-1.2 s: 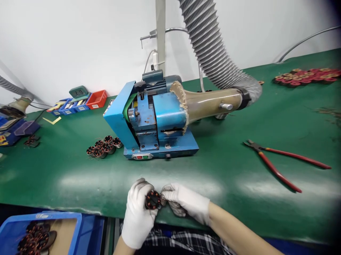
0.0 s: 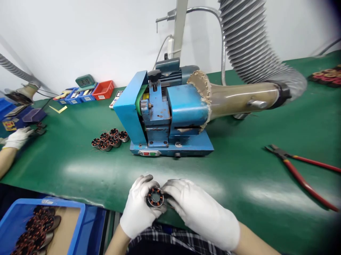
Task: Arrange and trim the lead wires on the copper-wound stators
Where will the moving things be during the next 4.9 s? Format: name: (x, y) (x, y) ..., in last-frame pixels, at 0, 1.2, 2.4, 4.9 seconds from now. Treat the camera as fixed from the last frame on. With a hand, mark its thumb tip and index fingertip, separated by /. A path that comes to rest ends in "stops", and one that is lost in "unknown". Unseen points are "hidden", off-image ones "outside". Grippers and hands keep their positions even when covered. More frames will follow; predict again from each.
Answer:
copper-wound stator: (155, 198) (156, 201) (156, 195) (173, 204)
left hand: (160, 205)/(157, 186) (155, 208)/(156, 194) (153, 204)/(151, 189) (173, 205)/(174, 204)
right hand: (171, 197)/(166, 194) (172, 192)/(174, 203) (169, 194)/(174, 205) unknown

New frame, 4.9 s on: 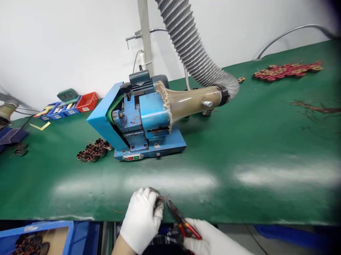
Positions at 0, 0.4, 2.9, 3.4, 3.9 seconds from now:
copper-wound stator: (157, 202) (158, 204) hidden (132, 192) (147, 204)
red-handled cutting pliers: hidden (179, 223) hidden (179, 181) (287, 118)
left hand: (157, 203)/(159, 202) (158, 206)/(160, 202) (149, 198)/(155, 195) (137, 191)/(135, 183) (146, 219)/(161, 200)

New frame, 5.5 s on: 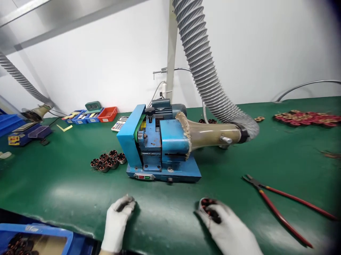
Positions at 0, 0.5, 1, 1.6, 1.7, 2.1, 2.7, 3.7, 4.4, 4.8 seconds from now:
copper-wound stator: (112, 163) (112, 163) (126, 190) (146, 217) (145, 217) (146, 217) (149, 216) (146, 217) (151, 217) (156, 220)
left hand: (133, 200)/(132, 197) (133, 201)/(133, 192) (119, 194)/(124, 187) (151, 228)/(146, 204) (151, 227)/(146, 210) (146, 231)/(139, 202) (128, 211)/(127, 217) (153, 229)/(142, 197) (161, 232)/(156, 191) (154, 219)/(159, 216)

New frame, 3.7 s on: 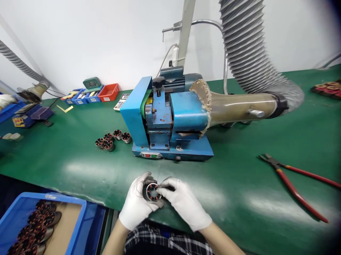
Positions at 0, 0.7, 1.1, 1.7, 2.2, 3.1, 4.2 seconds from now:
copper-wound stator: (152, 191) (157, 192) (162, 194) (159, 193) (156, 194) (159, 199) (148, 192)
left hand: (159, 201)/(148, 174) (167, 205)/(163, 169) (160, 193)/(165, 191) (159, 196)/(162, 184) (163, 201)/(158, 182) (164, 207)/(161, 184) (152, 203)/(152, 184)
right hand: (158, 192)/(158, 192) (163, 192)/(155, 180) (169, 185)/(172, 193) (167, 193)/(163, 193) (179, 195)/(168, 194) (175, 192)/(170, 194) (180, 188)/(173, 191)

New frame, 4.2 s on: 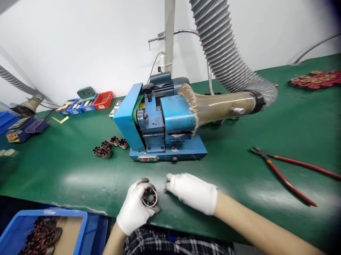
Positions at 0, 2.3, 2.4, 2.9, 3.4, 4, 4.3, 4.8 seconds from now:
copper-wound stator: (149, 196) (157, 199) (154, 201) (156, 209) (157, 209) (156, 199) (157, 205) (157, 202)
left hand: (154, 208)/(152, 188) (164, 209)/(157, 191) (163, 216)/(151, 182) (163, 222)/(157, 194) (144, 208)/(155, 193) (152, 206)/(149, 195) (160, 213)/(155, 187) (158, 218)/(163, 205)
right hand: (180, 189)/(173, 193) (177, 182)/(175, 183) (178, 183)/(176, 176) (167, 206)/(166, 212) (169, 199)/(172, 209) (171, 198)/(172, 206) (169, 195)/(163, 196) (168, 195)/(168, 204)

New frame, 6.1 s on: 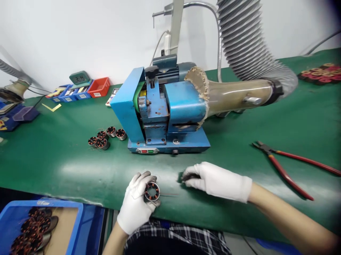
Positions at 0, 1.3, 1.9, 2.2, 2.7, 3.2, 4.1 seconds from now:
copper-wound stator: (152, 191) (152, 195) (149, 198) (154, 200) (155, 202) (153, 202) (160, 212)
left hand: (153, 199)/(154, 177) (158, 204)/(155, 185) (157, 211)/(155, 188) (161, 212)/(156, 186) (161, 213)/(160, 191) (160, 211)/(158, 191) (170, 228)/(161, 191)
right hand: (184, 183)/(180, 182) (171, 195)/(167, 199) (171, 198)/(165, 191) (193, 174)/(193, 172) (190, 166)/(188, 168) (190, 189)/(187, 173) (181, 218)/(177, 215)

